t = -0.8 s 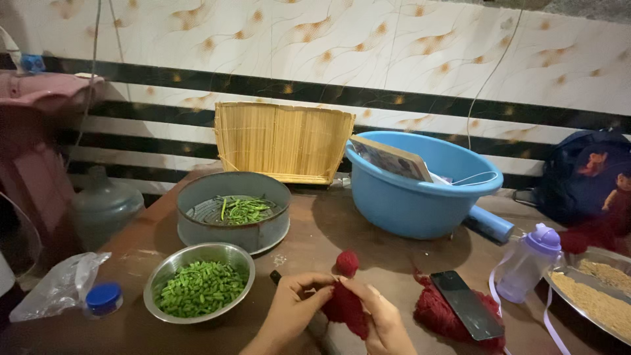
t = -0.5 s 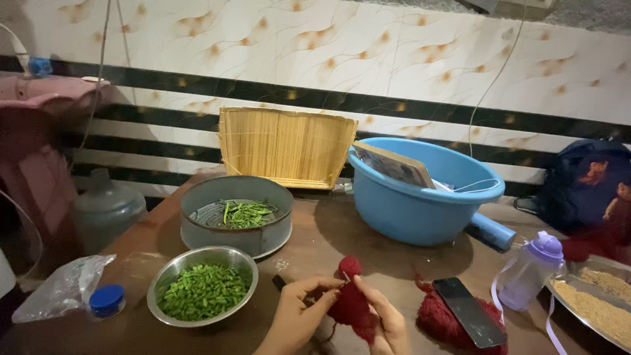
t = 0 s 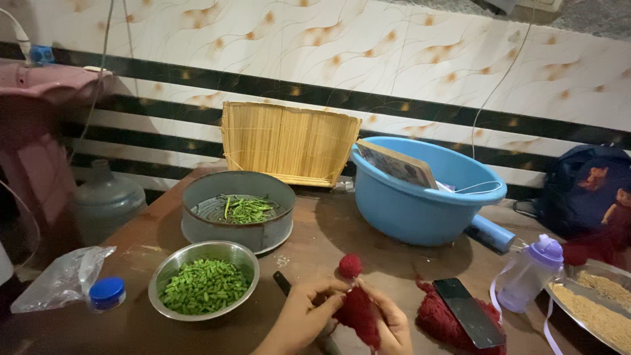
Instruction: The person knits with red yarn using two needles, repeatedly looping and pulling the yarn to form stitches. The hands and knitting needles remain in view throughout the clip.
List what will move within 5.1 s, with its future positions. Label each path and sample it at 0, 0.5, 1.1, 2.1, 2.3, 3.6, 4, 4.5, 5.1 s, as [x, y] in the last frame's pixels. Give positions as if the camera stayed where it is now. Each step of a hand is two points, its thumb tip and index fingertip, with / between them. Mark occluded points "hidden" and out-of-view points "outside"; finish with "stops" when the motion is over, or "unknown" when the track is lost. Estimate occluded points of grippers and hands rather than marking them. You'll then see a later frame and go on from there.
metal knitting needle: hidden [320, 291] [288, 312] [320, 294] [323, 297] [326, 297] [329, 301] [334, 306] hidden
metal knitting needle: [369, 303] [366, 301] [398, 320] [394, 328] [382, 323] hidden hidden hidden hidden
left hand: [340, 299]/[348, 296] [330, 291]/[338, 283] [332, 297]/[339, 291] [334, 295]/[337, 293] [336, 298]/[339, 296] [339, 298]/[344, 292] [346, 303]/[345, 300] [333, 294]/[339, 287] [342, 302]/[344, 300]

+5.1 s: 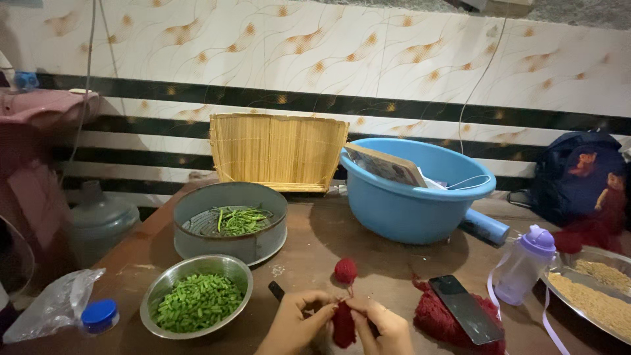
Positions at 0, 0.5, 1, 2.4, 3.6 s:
left hand: [335, 307]/[338, 304] [336, 310]/[334, 303] [342, 320]/[332, 310] [333, 312]/[333, 304] [315, 290]/[322, 293]
right hand: [355, 311]/[353, 302] [358, 308]/[355, 309] [371, 285]/[369, 289] [312, 283]/[320, 285] [361, 305]/[369, 309]

